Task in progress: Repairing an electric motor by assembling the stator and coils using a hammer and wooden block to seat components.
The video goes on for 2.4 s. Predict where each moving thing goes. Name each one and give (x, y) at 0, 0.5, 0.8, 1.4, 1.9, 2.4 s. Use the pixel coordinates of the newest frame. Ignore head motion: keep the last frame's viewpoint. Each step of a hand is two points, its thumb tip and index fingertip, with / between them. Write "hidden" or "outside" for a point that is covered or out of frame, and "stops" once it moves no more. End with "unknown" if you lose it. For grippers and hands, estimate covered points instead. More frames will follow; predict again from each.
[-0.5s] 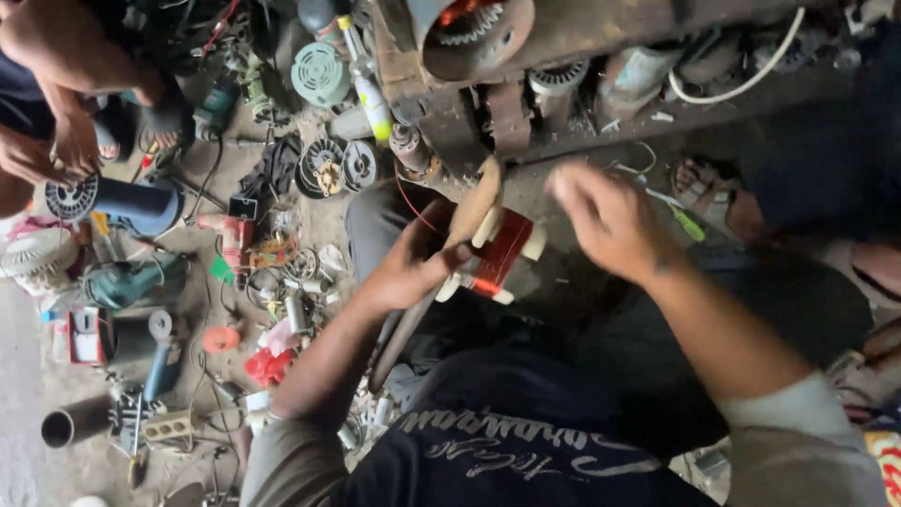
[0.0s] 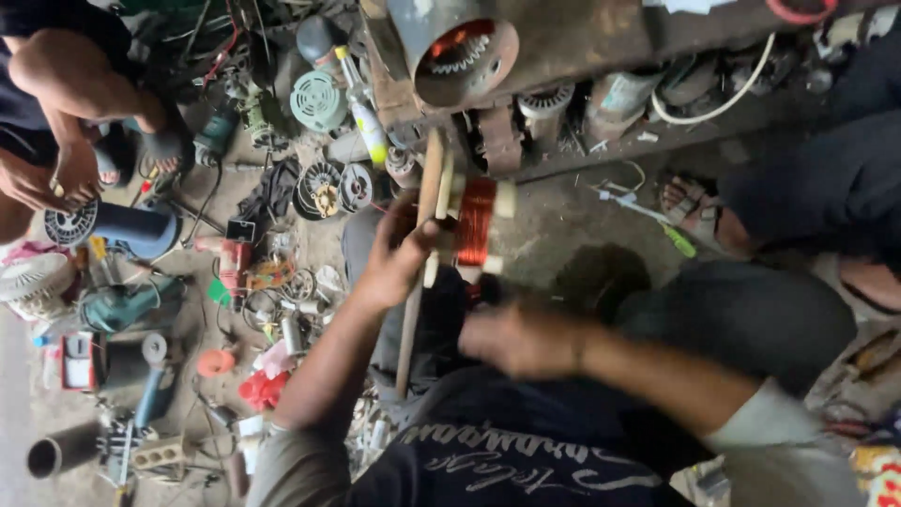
wooden coil-winding jig with white pegs and copper coil: (450, 218) (465, 260) (463, 254) (448, 231) (463, 251) (454, 245)
copper wire strand: (470, 282) (512, 253) (503, 271) (470, 287) (516, 212) (487, 287)
left hand: (439, 239)/(444, 213) (453, 272)/(447, 234) (448, 263)/(449, 229) (446, 240)/(446, 215) (443, 258)/(453, 225) (452, 260)/(450, 226)
right hand: (495, 326)/(476, 316) (526, 259)/(518, 237) (513, 277)/(499, 261) (489, 310)/(477, 298) (527, 241)/(519, 234) (488, 320)/(475, 311)

